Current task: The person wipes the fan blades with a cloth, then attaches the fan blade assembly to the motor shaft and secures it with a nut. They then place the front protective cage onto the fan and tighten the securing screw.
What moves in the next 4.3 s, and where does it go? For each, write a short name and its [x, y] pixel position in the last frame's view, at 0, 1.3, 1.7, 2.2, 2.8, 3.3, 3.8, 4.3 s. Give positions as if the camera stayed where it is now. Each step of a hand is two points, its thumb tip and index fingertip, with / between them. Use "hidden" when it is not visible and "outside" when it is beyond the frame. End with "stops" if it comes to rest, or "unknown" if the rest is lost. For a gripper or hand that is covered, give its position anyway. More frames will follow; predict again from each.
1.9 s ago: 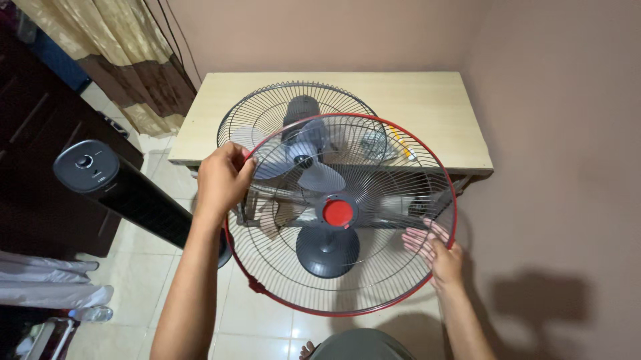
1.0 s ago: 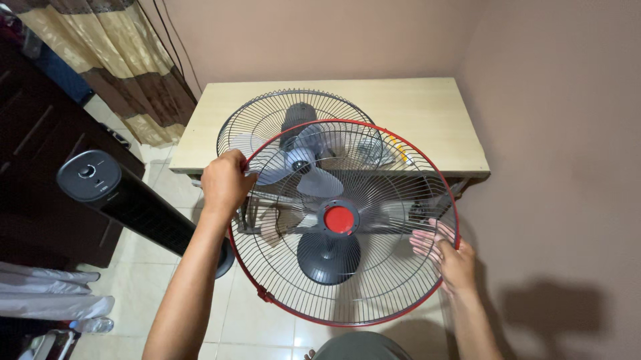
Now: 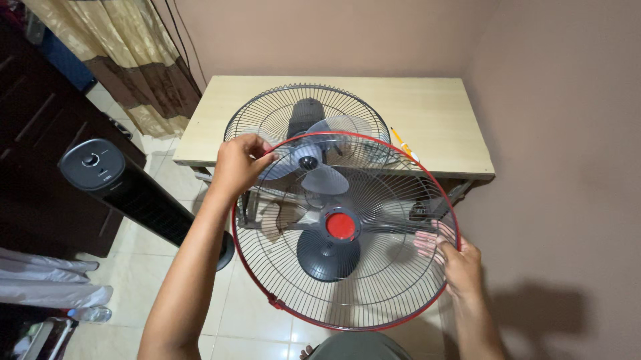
red-rimmed front fan cage: [342, 227] [380, 139] [386, 137] [371, 139] [369, 204] [358, 201] [427, 194] [456, 222]
left hand: [274, 157]/[266, 151] [327, 251]/[327, 243] [333, 249]/[329, 233] [338, 256]/[318, 226] [275, 293]/[277, 258] [268, 301]/[265, 261] [326, 289]/[317, 253] [340, 293]/[342, 250]
right hand: [439, 239]/[432, 224] [458, 228]/[466, 203] [460, 227]/[467, 202] [457, 219]/[461, 192] [499, 286]/[500, 248] [475, 267]/[482, 243] [447, 208]/[406, 185] [484, 236]/[484, 234]

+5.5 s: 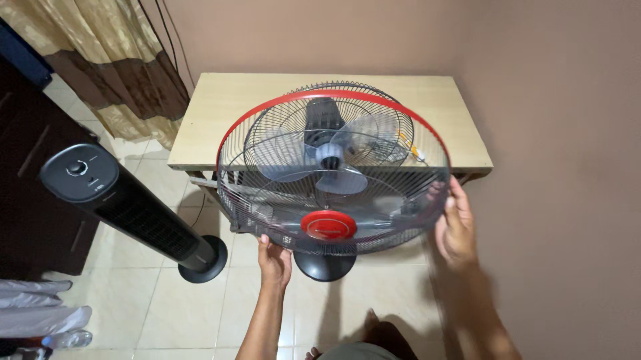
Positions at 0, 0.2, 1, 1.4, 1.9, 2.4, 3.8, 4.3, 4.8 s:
red-rimmed front fan cage: [330, 178] [327, 179] [334, 190] [329, 199] [329, 194] [326, 188] [322, 175] [321, 168] [325, 149]
left hand: [263, 235]/[273, 219] [268, 235]/[279, 221] [265, 219]/[279, 203] [262, 219]/[272, 207] [253, 220]/[267, 209] [254, 209]/[270, 199] [258, 210]/[273, 202] [247, 204]/[258, 193] [241, 166]/[239, 154]
right hand: [451, 198]/[449, 177] [438, 183]/[434, 165] [432, 162]/[420, 152] [425, 165]/[412, 157] [423, 169]/[413, 160] [424, 167]/[413, 159] [425, 156]/[410, 151] [422, 152]/[408, 149] [423, 151]/[410, 148]

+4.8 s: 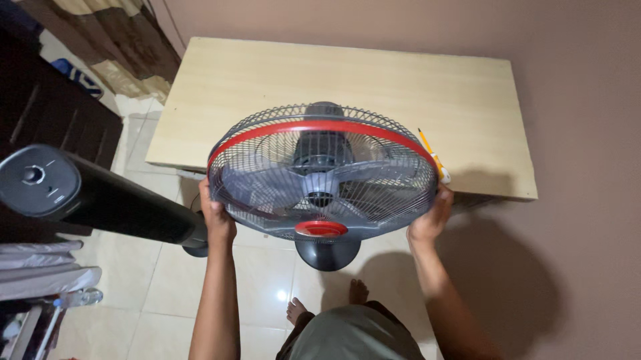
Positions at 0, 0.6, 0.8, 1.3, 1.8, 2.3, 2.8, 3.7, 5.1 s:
left hand: [213, 207]/[218, 176] [213, 201]/[223, 165] [220, 201]/[223, 166] [232, 205]/[224, 164] [229, 210]/[220, 167] [231, 213]/[221, 170] [235, 213]/[223, 169] [234, 208]/[221, 167] [223, 209]/[219, 171]
right hand: [448, 196]/[432, 184] [450, 195]/[434, 185] [451, 192]/[435, 182] [451, 194]/[434, 169] [445, 192]/[429, 176] [437, 165]/[433, 157] [400, 146]/[398, 130] [385, 136]/[385, 126] [408, 158]/[405, 136]

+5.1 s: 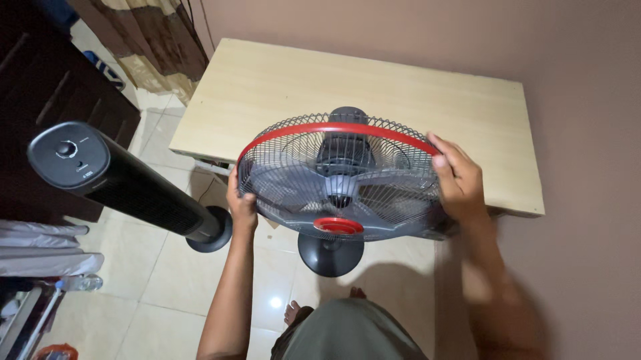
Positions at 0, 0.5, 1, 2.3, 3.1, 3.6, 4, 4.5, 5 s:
red-rimmed front fan cage: [342, 185] [340, 186] [335, 188] [339, 187] [338, 182] [337, 183] [345, 176] stops
left hand: [247, 195]/[243, 161] [244, 206]/[259, 187] [251, 205]/[270, 182] [213, 197]/[226, 176] [231, 211]/[244, 187] [246, 218]/[263, 193] [237, 199]/[252, 180] [231, 182]/[251, 166] [233, 183]/[254, 170]
right hand: [436, 157]/[432, 136] [455, 191]/[442, 177] [461, 201]/[438, 183] [461, 200]/[440, 180] [456, 171]/[448, 152] [451, 162]/[448, 141] [467, 178]/[455, 162] [460, 180]/[448, 166] [459, 175]/[444, 165]

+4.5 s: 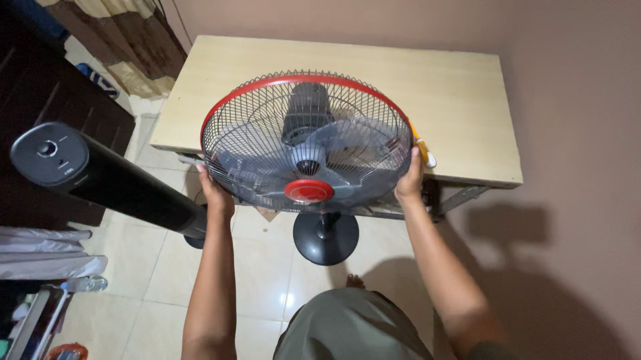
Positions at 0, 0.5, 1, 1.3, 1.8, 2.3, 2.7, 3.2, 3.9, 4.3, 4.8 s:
red-rimmed front fan cage: [306, 148] [305, 150] [303, 164] [308, 159] [308, 153] [308, 154] [309, 157] [310, 160] [298, 158] stops
yellow and white screwdriver: [421, 145] [421, 145] [421, 145] [421, 145] [423, 140] [415, 139] [425, 128] [474, 111] [461, 127] [445, 125] [439, 119]
left hand: [197, 167]/[219, 152] [200, 168]/[221, 155] [257, 200]/[199, 180] [317, 213]/[249, 188] [362, 211]/[294, 189] [364, 199]/[299, 185] [336, 200]/[293, 188] [331, 203]/[293, 193] [325, 205]/[285, 194] stops
right hand: [418, 149]/[408, 137] [417, 144]/[404, 136] [420, 171]/[413, 154] [415, 187]/[406, 177] [427, 160]/[444, 151] [419, 151]/[429, 143] [434, 141]/[437, 136] [503, 119]/[512, 103] [470, 122]/[482, 83] [451, 120]/[457, 84] [456, 98]/[452, 71]

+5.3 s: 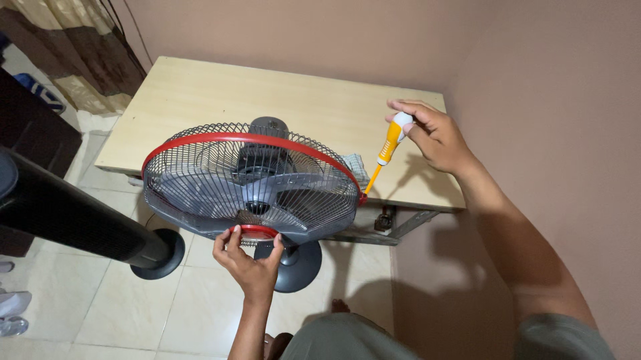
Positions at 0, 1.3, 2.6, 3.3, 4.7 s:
yellow and white screwdriver: [388, 150] [389, 145] [384, 161] [385, 165] [382, 168]
right hand: [403, 125]/[393, 106] [403, 119]/[398, 101] [381, 163]/[384, 129] [380, 160]/[382, 130] [381, 167]/[376, 135]

